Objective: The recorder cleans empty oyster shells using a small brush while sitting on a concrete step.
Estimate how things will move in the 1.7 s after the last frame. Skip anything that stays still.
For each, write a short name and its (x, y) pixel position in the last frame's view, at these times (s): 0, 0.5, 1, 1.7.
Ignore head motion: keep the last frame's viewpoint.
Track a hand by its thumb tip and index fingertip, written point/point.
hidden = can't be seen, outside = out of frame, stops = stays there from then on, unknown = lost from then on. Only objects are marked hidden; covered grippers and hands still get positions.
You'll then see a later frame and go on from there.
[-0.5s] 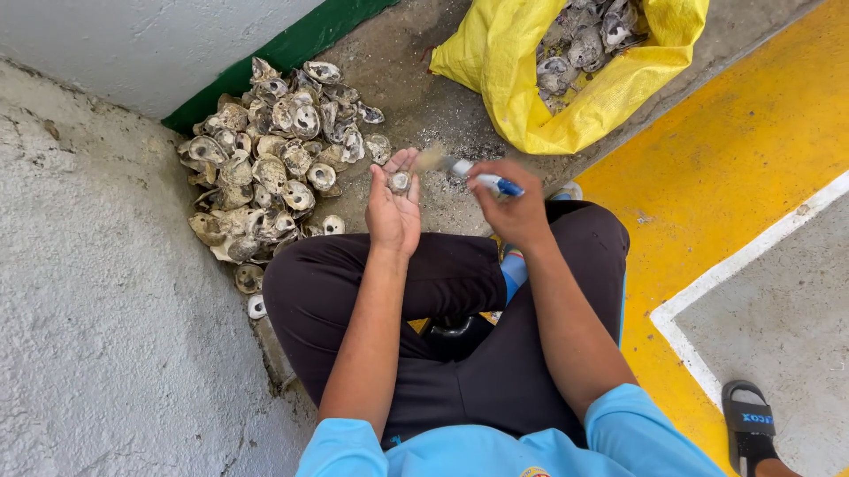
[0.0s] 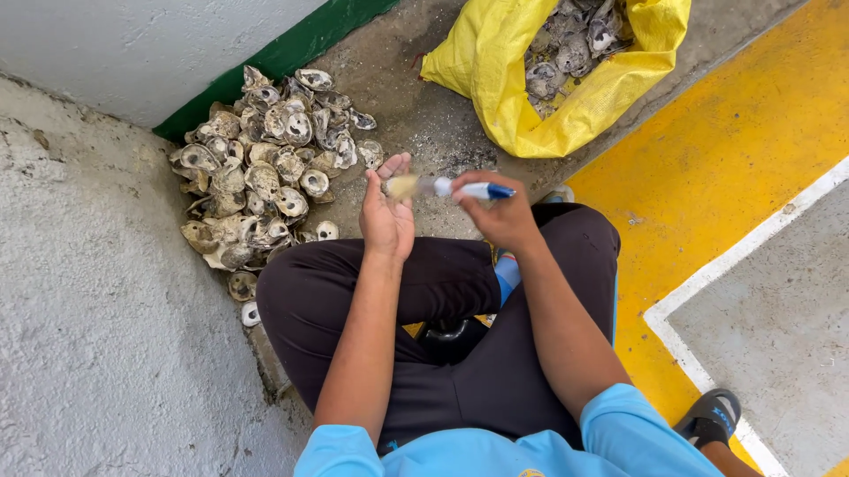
small brush with blue and white handle: (450, 188) (449, 195) (447, 199) (475, 167)
right hand: (457, 198)/(458, 189) (462, 204)/(461, 192) (459, 203)/(460, 192) (470, 185)/(471, 175)

